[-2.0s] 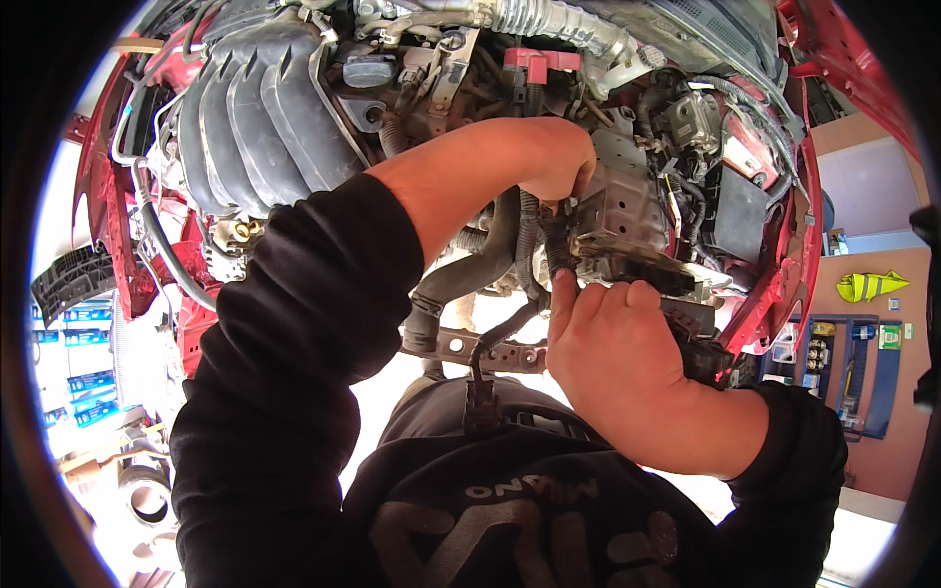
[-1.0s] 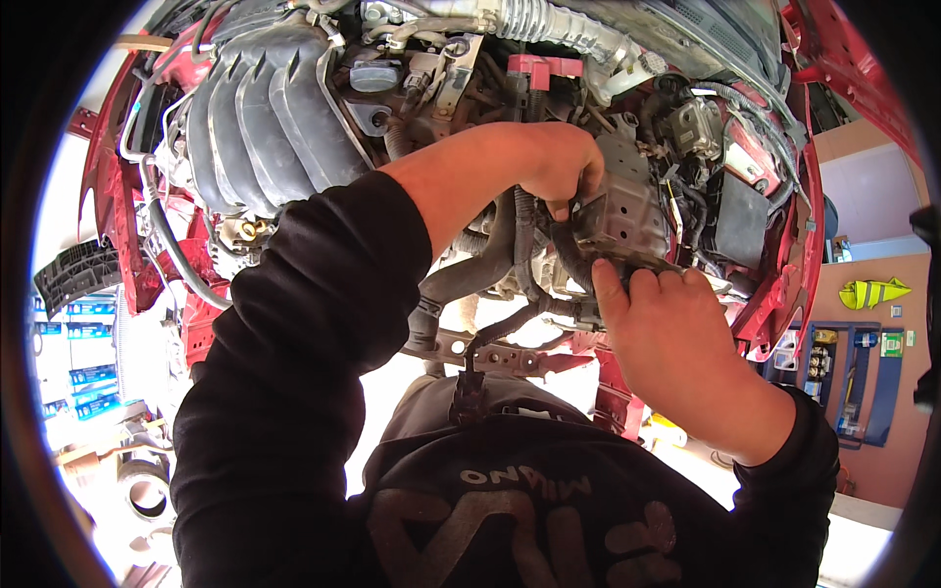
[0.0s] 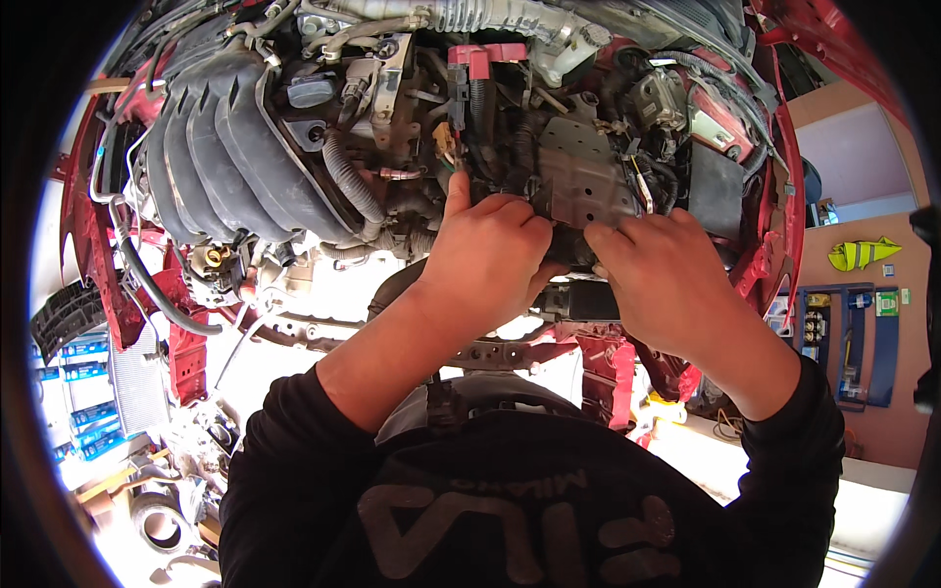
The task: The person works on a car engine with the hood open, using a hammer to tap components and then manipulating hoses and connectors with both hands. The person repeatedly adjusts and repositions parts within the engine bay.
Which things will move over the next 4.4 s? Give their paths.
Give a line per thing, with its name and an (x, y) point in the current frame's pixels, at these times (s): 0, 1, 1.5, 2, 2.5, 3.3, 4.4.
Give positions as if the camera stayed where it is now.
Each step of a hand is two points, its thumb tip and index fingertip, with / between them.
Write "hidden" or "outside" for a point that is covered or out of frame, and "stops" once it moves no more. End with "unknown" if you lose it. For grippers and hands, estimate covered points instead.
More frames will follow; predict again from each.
thick black wiring harness with multi-pin connectors: (570, 245) (561, 244) (570, 239) (570, 236) (560, 242) (576, 244) (635, 226)
left hand: (541, 278)/(528, 246) (521, 265)/(528, 200) (539, 262)/(551, 220) (535, 259)/(554, 210) (524, 253)/(540, 178) (537, 259)/(545, 180) (628, 256)/(623, 227)
right hand: (618, 264)/(602, 239) (616, 255)/(601, 232) (613, 253)/(605, 239) (597, 246)/(604, 235) (578, 269)/(611, 248) (606, 262)/(617, 225) (660, 259)/(649, 225)

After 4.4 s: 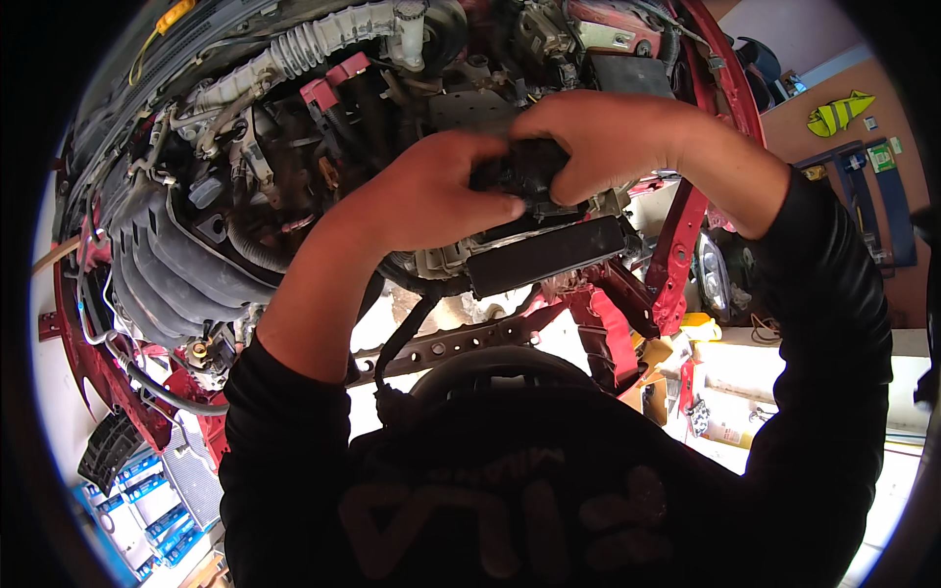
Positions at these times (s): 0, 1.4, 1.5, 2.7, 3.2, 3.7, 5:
thick black wiring harness with multi-pin connectors: (526, 172) (533, 201) (531, 204) (525, 255) (549, 167) (541, 174) (528, 144)
left hand: (526, 207)/(520, 178) (520, 241)/(548, 176) (521, 245)/(543, 180) (497, 279)/(506, 229) (536, 172)/(492, 172) (516, 196)/(505, 170) (516, 189)/(509, 118)
right hand: (567, 195)/(545, 164) (544, 241)/(550, 192) (548, 246)/(551, 193) (540, 293)/(556, 243) (573, 177)/(534, 139) (564, 200)/(543, 169) (567, 212)/(557, 182)

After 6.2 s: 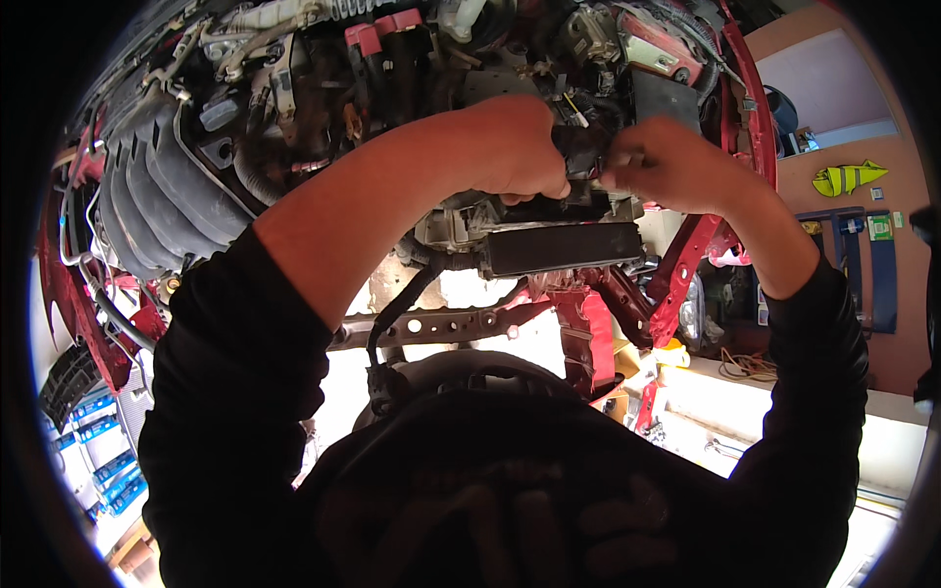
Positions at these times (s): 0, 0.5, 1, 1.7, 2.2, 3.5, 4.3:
thick black wiring harness with multi-pin connectors: (579, 150) (568, 154) (560, 158) (567, 173) (574, 166) (539, 205) (540, 207)
left hand: (550, 194)/(535, 174) (540, 202)/(520, 182) (548, 202)/(538, 154) (577, 191)/(575, 156) (570, 180)/(578, 150) (588, 207)/(548, 183) (595, 207)/(562, 184)
right hand: (597, 193)/(624, 194) (566, 210)/(590, 192) (578, 208)/(610, 201) (603, 212)/(592, 169) (608, 209)/(597, 174) (597, 187)/(600, 221) (614, 197)/(612, 214)

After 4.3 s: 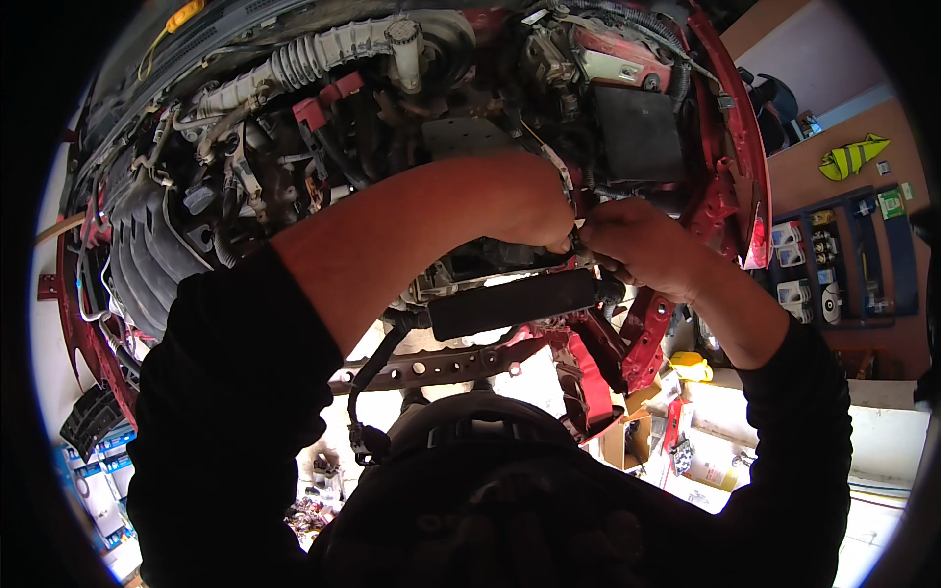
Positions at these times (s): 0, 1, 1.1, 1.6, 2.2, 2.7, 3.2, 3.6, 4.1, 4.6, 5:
thick black wiring harness with multi-pin connectors: (507, 253) (525, 232) (528, 232) (524, 225) (501, 249) (490, 247) (458, 230) (458, 230) (458, 230) (473, 220) (449, 220)
thin black cable branch with plug: (369, 442) (369, 442) (369, 442) (369, 442) (369, 442) (369, 442) (369, 442) (369, 442) (409, 358) (416, 311) (385, 327)
left hand: (558, 249)/(525, 227) (507, 261)/(503, 221) (509, 264)/(504, 217) (512, 259)/(507, 206) (512, 266)/(531, 220) (506, 268)/(527, 215) (232, 308)/(225, 273) (362, 427)/(352, 394) (418, 371)/(397, 326) (397, 299)/(404, 285) (360, 323)/(378, 313)
right hand: (577, 236)/(579, 253) (562, 243)/(582, 248) (561, 244)/(580, 248) (579, 254)/(555, 217) (629, 377)/(639, 352) (613, 373)/(617, 354) (632, 352)/(624, 329) (644, 337)/(633, 320) (644, 333)/(632, 317) (502, 252)/(485, 211) (443, 256)/(451, 219)

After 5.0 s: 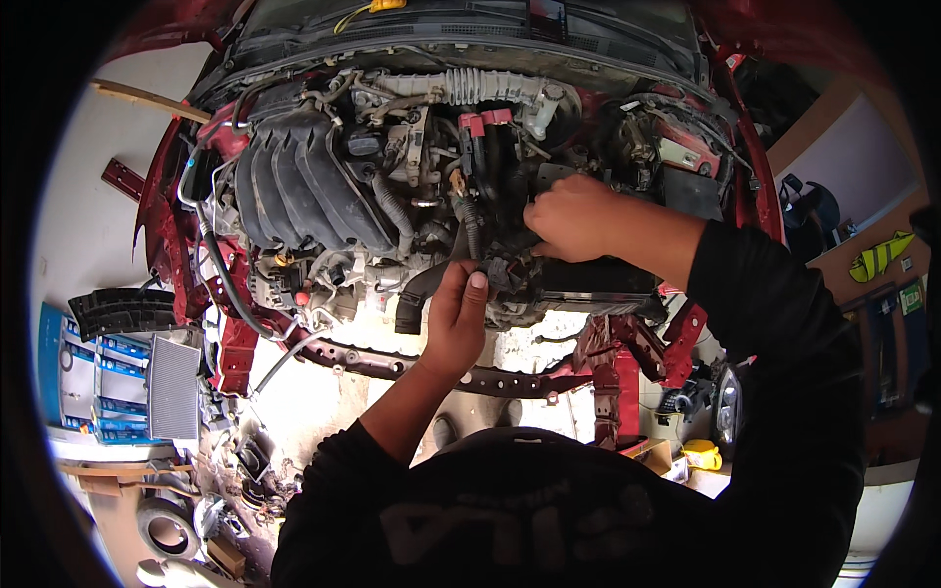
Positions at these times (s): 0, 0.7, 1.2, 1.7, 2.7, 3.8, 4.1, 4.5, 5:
thick black wiring harness with multi-pin connectors: (544, 240) (583, 230) (582, 248) (586, 233) (587, 235) (616, 250) (606, 250) (605, 254) (580, 252)
thin black cable branch with plug: (504, 275) (547, 245) (558, 251) (552, 244) hidden hidden hidden hidden hidden
left hand: (477, 275)/(489, 276) (532, 262)/(522, 254) (539, 266)/(526, 262) (549, 254)/(542, 252) (547, 239)/(548, 216) (608, 260)/(610, 235) stops
right hand: (544, 253)/(555, 229) (582, 250)/(564, 216) (579, 261)/(579, 244) (579, 255)/(572, 214) (597, 247)/(586, 211) (640, 264)/(637, 260) (627, 250)/(627, 254) (634, 251)/(634, 259) (619, 255)/(624, 273)

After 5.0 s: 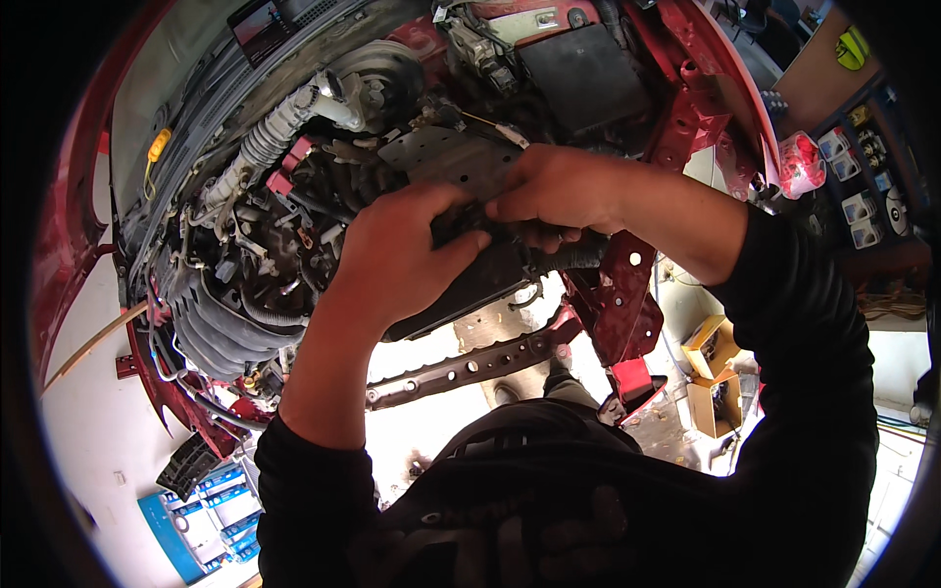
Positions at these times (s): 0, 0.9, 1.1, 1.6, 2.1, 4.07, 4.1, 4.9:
thick black wiring harness with multi-pin connectors: (470, 219) (492, 215) (467, 216) (481, 219) (495, 207) (500, 215) stops
left hand: (475, 243)/(464, 204) (482, 235)/(485, 202) (477, 241)/(478, 209) (473, 245)/(466, 211) (487, 230)/(470, 207) (464, 234)/(451, 227) stops
right hand: (490, 216)/(514, 231) (494, 213)/(510, 236) (479, 216)/(500, 241) (490, 209)/(508, 238) (496, 199)/(511, 234) (510, 232)/(485, 197) (511, 232)/(485, 198) (525, 235)/(501, 196)

